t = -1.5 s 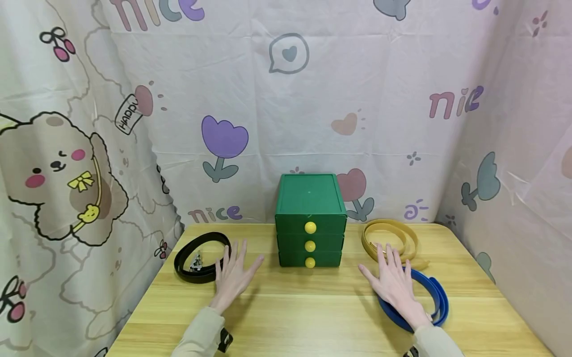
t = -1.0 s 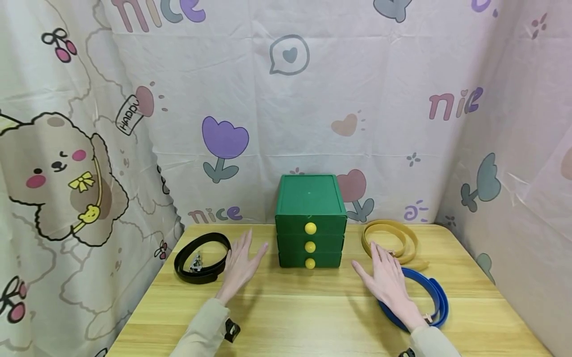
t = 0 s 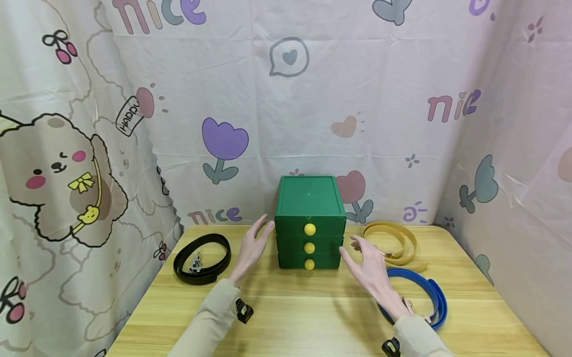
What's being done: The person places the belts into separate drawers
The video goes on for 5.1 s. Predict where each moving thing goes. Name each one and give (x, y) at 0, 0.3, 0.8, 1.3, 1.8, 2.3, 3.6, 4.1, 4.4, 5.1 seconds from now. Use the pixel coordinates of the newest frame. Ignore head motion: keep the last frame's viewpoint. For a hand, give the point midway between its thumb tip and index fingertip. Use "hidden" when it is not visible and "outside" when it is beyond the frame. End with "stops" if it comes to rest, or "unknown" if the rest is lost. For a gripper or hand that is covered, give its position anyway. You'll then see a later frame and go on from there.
left hand: (263, 219) (264, 216) (267, 211) stops
right hand: (341, 245) (337, 243) (327, 238) (313, 235) (305, 234) (303, 233) (302, 232) (303, 234) (303, 235) (303, 238)

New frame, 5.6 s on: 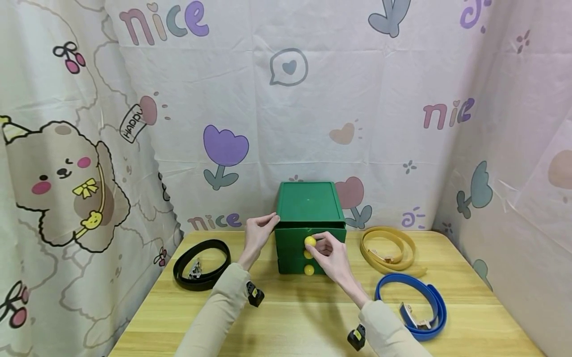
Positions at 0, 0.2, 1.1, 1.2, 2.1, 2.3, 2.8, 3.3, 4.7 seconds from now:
green drawer with yellow knob: (310, 237) (310, 238) (311, 241) (311, 242) (311, 246) (311, 247) (311, 249) (311, 250) (312, 254)
right hand: (303, 245) (303, 246) (304, 253) (304, 253) (304, 261) (303, 263) (306, 267) (305, 269) (306, 280)

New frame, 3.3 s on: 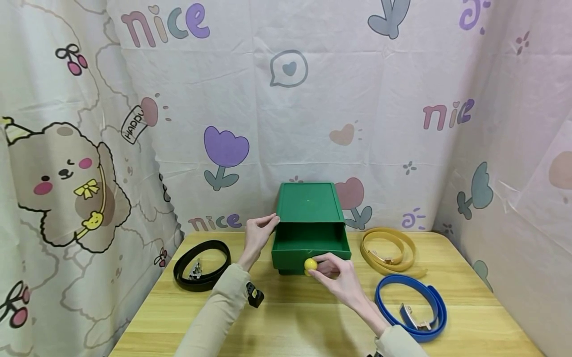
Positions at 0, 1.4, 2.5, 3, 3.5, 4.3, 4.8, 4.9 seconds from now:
right hand: (305, 270) (306, 280) (307, 288) (307, 291) (307, 295) (324, 292) (364, 286) (373, 286)

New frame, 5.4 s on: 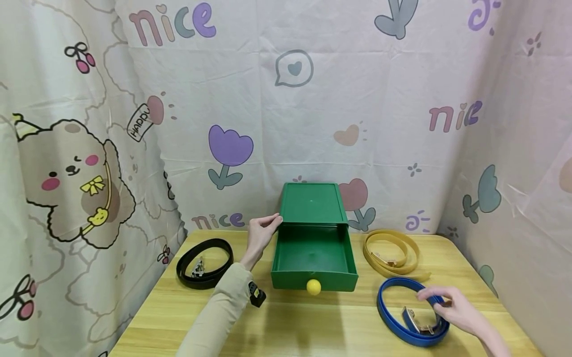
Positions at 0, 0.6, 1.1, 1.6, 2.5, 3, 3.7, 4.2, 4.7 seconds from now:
coiled blue belt: (413, 311) (413, 311) (407, 309) (402, 303) (392, 298) (392, 298) (393, 295) (395, 292) (398, 283)
right hand: (423, 307) (441, 329) (432, 334) (418, 331) (398, 328) (400, 328) (404, 320) (408, 312) (411, 305)

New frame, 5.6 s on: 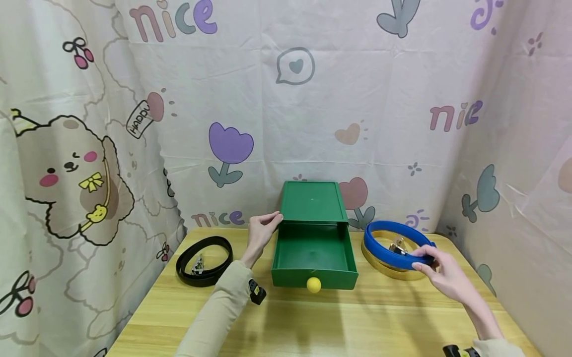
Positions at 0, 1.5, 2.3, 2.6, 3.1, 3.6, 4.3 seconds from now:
coiled blue belt: (399, 246) (352, 226) (330, 237) (326, 243) (321, 247) (315, 247) (314, 245)
right hand: (410, 266) (360, 247) (340, 256) (336, 262) (330, 263) (323, 262) (319, 262)

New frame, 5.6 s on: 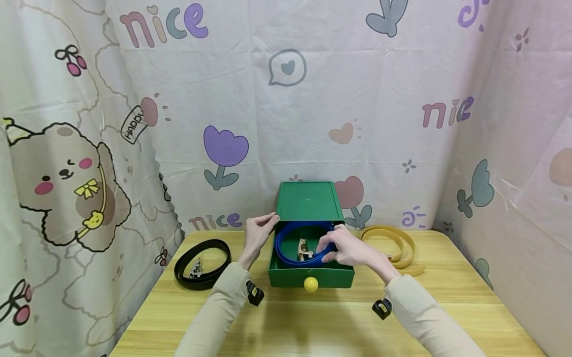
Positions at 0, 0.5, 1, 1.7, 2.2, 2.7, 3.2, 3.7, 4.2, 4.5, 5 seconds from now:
right hand: (315, 262) (315, 264) (315, 266) (315, 266) (312, 253) (316, 247) (314, 261) (308, 278) (307, 288) (306, 293) (304, 293)

